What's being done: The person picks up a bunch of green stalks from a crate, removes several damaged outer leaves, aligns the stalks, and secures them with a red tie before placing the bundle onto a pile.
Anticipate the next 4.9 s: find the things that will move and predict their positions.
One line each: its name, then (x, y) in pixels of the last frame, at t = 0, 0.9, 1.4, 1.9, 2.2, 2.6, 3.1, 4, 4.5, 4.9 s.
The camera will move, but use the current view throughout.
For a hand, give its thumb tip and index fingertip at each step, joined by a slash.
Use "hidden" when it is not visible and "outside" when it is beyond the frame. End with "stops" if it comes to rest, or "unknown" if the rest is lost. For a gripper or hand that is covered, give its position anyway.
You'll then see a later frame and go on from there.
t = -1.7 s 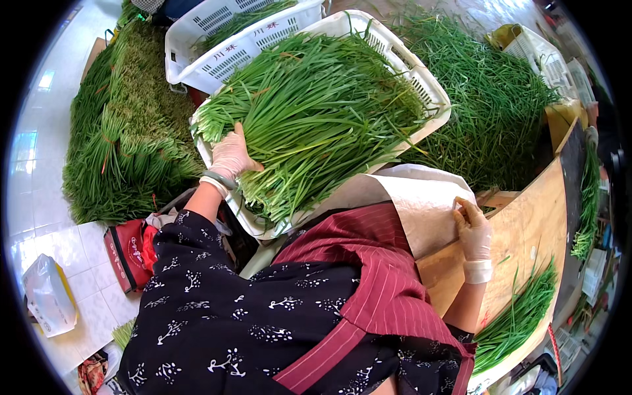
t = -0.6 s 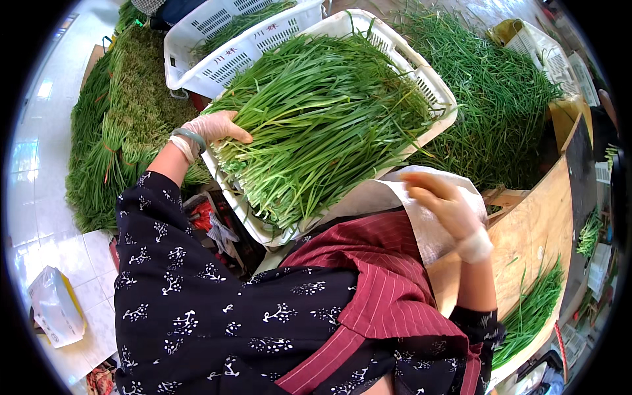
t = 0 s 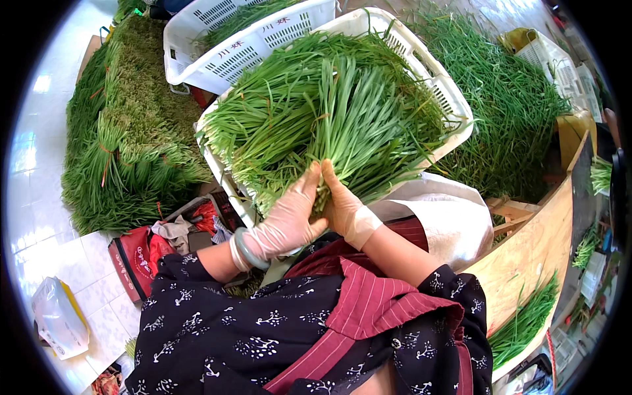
bunch of green chives: (348, 133) (426, 117) (594, 150) (539, 219) (524, 247) (518, 261) (512, 258) (572, 303) (573, 326) (572, 345)
thin red tie: (323, 117) (433, 94) hidden (573, 246) (552, 274) (526, 300) (534, 322) stops
left hand: (324, 219)/(315, 161) (286, 196)/(290, 157) (283, 173)/(281, 140) (520, 293)/(519, 290) (526, 266)/(525, 257) (522, 248)/(522, 246) (523, 257)/(520, 257) (555, 321)/(578, 296) (544, 352)/(579, 317) (555, 352)/(569, 337)
right hand: (326, 162)/(303, 173) (436, 181)/(411, 157) (582, 228)/(572, 193) (516, 288)/(532, 286) (475, 302)/(504, 303) (524, 287)/(513, 283) (504, 264)/(512, 245) (538, 295)/(553, 282) (541, 301)/(546, 295) (543, 318)/(563, 309)

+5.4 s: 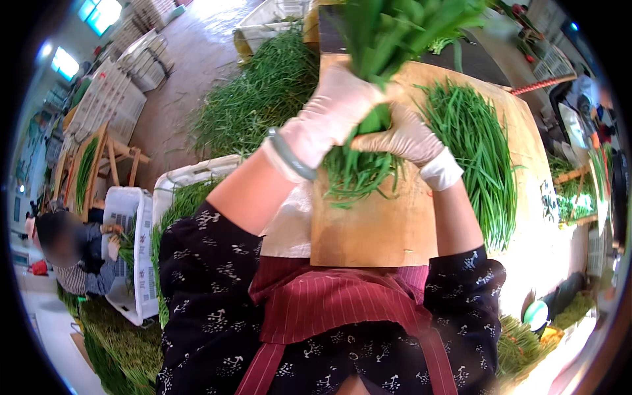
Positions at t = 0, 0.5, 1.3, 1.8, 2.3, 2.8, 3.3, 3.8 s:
bunch of green chives: (380, 69) (240, 90) (175, 107) (161, 137) (173, 141) (171, 158) (176, 159) (175, 178)
left hand: (406, 94)/(399, 72) (179, 31)/(191, 35) (121, 109)/(130, 102) (108, 132)/(112, 125) (108, 134)/(112, 128) (99, 146)/(104, 140) (111, 148)/(116, 142) (109, 170)/(113, 165)
right hand: (353, 145)/(355, 101) (320, 149)/(314, 134) (213, 105)/(229, 81) (227, 204)/(225, 185) (367, 170)/(363, 162) (222, 142)/(219, 137) (235, 136)/(225, 130) (389, 125)/(376, 130)

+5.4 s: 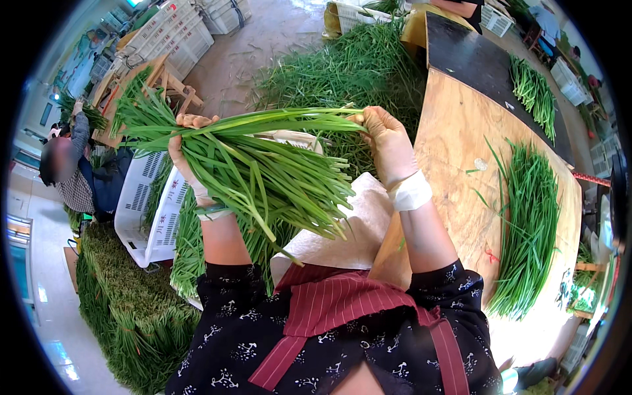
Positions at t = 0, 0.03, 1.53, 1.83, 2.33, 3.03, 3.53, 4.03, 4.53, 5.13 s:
bunch of green chives: (252, 163) (252, 163) (247, 169) (250, 161) (250, 163) (248, 160) (258, 164) (264, 151) (289, 137) (284, 152)
handful of loose chive leaves: hidden hidden hidden hidden (436, 93) (460, 112) (350, 104) (461, 135) (373, 87) (371, 103)
left hand: (174, 136)/(181, 124) (175, 135)/(182, 123) (177, 138)/(182, 134) (189, 131)/(193, 118) (183, 134)/(185, 127) (184, 134)/(187, 127) (202, 127)/(206, 118) (192, 125)/(196, 124) (209, 134)/(216, 127) (213, 140)/(217, 131)
right hand: (365, 109)/(353, 115) (368, 108)/(356, 114) (362, 135)/(369, 119) (311, 147)/(309, 136) (411, 118)/(406, 111) (443, 120)/(435, 120) (338, 117)/(327, 123) (448, 151)/(440, 149) (365, 111)/(357, 112) (343, 169)/(345, 125)

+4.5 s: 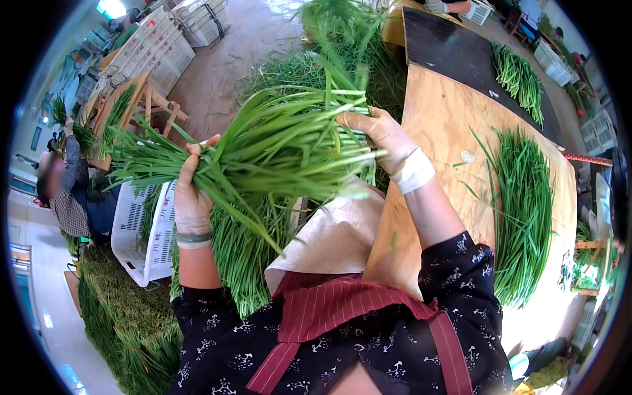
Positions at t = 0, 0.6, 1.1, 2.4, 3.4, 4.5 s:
bunch of green chives: (267, 148) (263, 163) (271, 160) (249, 173) (235, 174) (233, 191)
handful of loose chive leaves: (348, 89) (346, 106) (362, 107) (389, 142) (428, 99) (381, 71)
left hand: (188, 152)/(195, 144) (195, 156)/(197, 148) (196, 168)/(202, 158) (172, 171)/(173, 161) (163, 177)/(163, 168) (153, 192)/(150, 187)
right hand: (341, 115)/(334, 116) (323, 176)/(323, 131) (339, 128)/(340, 112) (394, 160)/(381, 152) (404, 117)/(401, 102) (364, 98)/(379, 81)

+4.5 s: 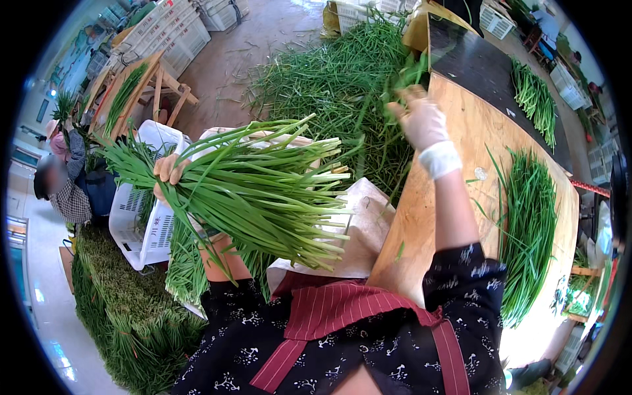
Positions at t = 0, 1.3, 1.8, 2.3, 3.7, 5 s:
bunch of green chives: (242, 188) (247, 198) (257, 175) (256, 153) (262, 146) (279, 143)
left hand: (158, 183)/(154, 177) (156, 174)/(157, 170) (175, 158)/(182, 150) (189, 159)/(198, 148) (198, 163)/(204, 152) (220, 150)/(229, 141)
right hand: (386, 105)/(403, 89) (308, 133)/(292, 127) (318, 167)/(305, 155) (502, 131)/(496, 134) (404, 109)/(416, 87) (348, 131)/(356, 106)

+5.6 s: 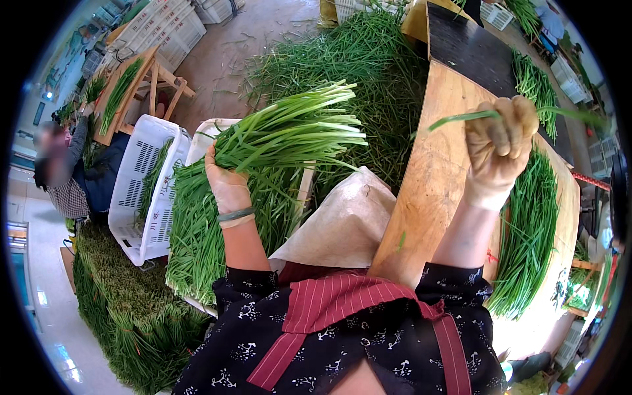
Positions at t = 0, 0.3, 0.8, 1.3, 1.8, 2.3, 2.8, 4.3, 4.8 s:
bunch of green chives: (275, 133) (279, 131) (291, 133) (284, 128) (284, 126) (285, 126) (276, 127) (277, 119) (283, 97)
left hand: (211, 145)/(219, 137) (213, 146)/(225, 136) (218, 143)/(232, 132) (213, 150)/(227, 140) (217, 149)/(228, 139) (215, 148)/(229, 139) (208, 153)/(221, 144) (203, 150)/(218, 136) (201, 124)/(215, 112)
right hand: (544, 128)/(532, 118) (358, 127)/(357, 107) (368, 71)/(360, 65) (391, 89)/(391, 84) (334, 105)/(330, 84) (358, 103)/(351, 85) (492, 68)/(491, 58) (315, 140)/(321, 103) (395, 99)/(389, 92)

